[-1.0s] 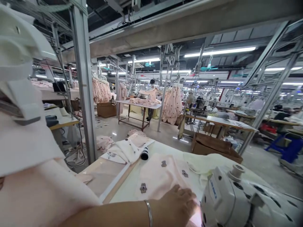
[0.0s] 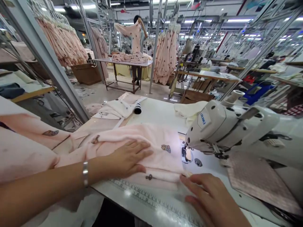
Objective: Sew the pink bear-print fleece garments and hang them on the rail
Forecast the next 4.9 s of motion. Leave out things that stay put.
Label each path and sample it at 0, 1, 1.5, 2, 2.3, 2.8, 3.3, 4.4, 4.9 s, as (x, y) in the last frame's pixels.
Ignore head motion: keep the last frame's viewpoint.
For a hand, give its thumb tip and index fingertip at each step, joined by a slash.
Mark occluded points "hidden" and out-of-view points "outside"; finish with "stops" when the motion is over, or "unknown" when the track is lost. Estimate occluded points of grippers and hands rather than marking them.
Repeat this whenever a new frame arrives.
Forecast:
pink bear-print fleece garment: (135, 148) (142, 149) (141, 143) (144, 141) (137, 144) (160, 195) (161, 197) (165, 183) (156, 175)
left hand: (141, 173)/(148, 153) (178, 180)/(180, 177) (177, 167)/(181, 163) (181, 162)/(180, 157) (158, 167)/(163, 152) (183, 171)/(182, 162) (185, 175)/(183, 163) (186, 162)/(184, 145) (187, 163)/(182, 147)
right hand: (192, 201)/(185, 184) (196, 168)/(197, 174) (193, 154)/(192, 152) (195, 153)/(196, 154) (190, 166)/(196, 171) (201, 167)/(198, 170) (192, 186)/(189, 166) (196, 169)/(193, 156) unknown

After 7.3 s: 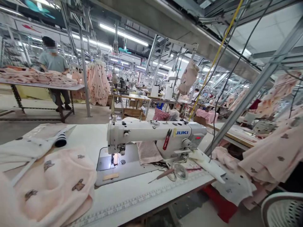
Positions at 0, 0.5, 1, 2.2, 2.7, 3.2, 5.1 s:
pink bear-print fleece garment: (52, 186) (52, 186) outside (126, 109) stops
pink bear-print fleece garment: hidden hidden hidden (53, 226) (70, 208) outside (62, 194)
right hand: outside/(131, 211) outside (146, 174)/(143, 164) unknown

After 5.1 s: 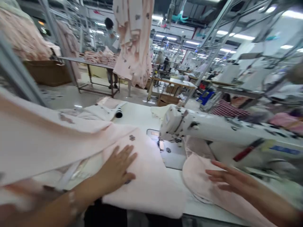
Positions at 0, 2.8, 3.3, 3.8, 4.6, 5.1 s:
pink bear-print fleece garment: (130, 161) (136, 149) (137, 148) (138, 152) (145, 156) (141, 155)
left hand: (132, 174)/(137, 156) (161, 158)/(161, 148) (162, 158)/(160, 151) (168, 169)/(163, 165) (170, 194)/(176, 193) (163, 176)/(165, 171)

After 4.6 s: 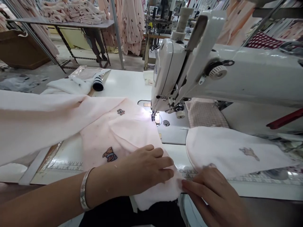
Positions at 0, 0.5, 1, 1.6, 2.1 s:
pink bear-print fleece garment: (121, 139) (117, 138) (118, 137) (126, 112) (111, 143)
left hand: (164, 177)/(172, 173) (155, 155)/(158, 149) (145, 142)/(149, 127) (143, 104)/(147, 96) (140, 116)/(140, 114)
right hand: (192, 185)/(183, 183) (181, 176)/(172, 174) (165, 165)/(157, 160) (154, 125)/(151, 124) (161, 159)/(165, 149)

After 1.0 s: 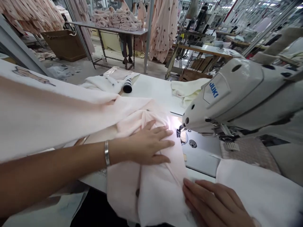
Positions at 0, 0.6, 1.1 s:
pink bear-print fleece garment: (140, 145) (150, 120) (132, 150)
left hand: (170, 161)/(175, 144) (169, 116)/(175, 108) (168, 130)/(167, 127)
right hand: (193, 200)/(181, 188) (182, 143)/(177, 140) (187, 188)/(192, 177)

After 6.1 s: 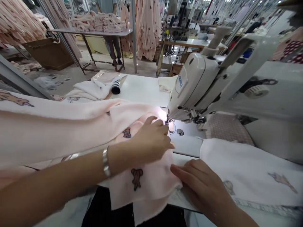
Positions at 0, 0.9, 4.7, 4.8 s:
pink bear-print fleece garment: (135, 145) (136, 141) (124, 163) (125, 162)
left hand: (173, 146)/(167, 145) (170, 198)/(172, 175) (160, 130)/(158, 134) (160, 130)/(158, 134)
right hand: (182, 176)/(173, 172) (188, 191)/(174, 182) unknown

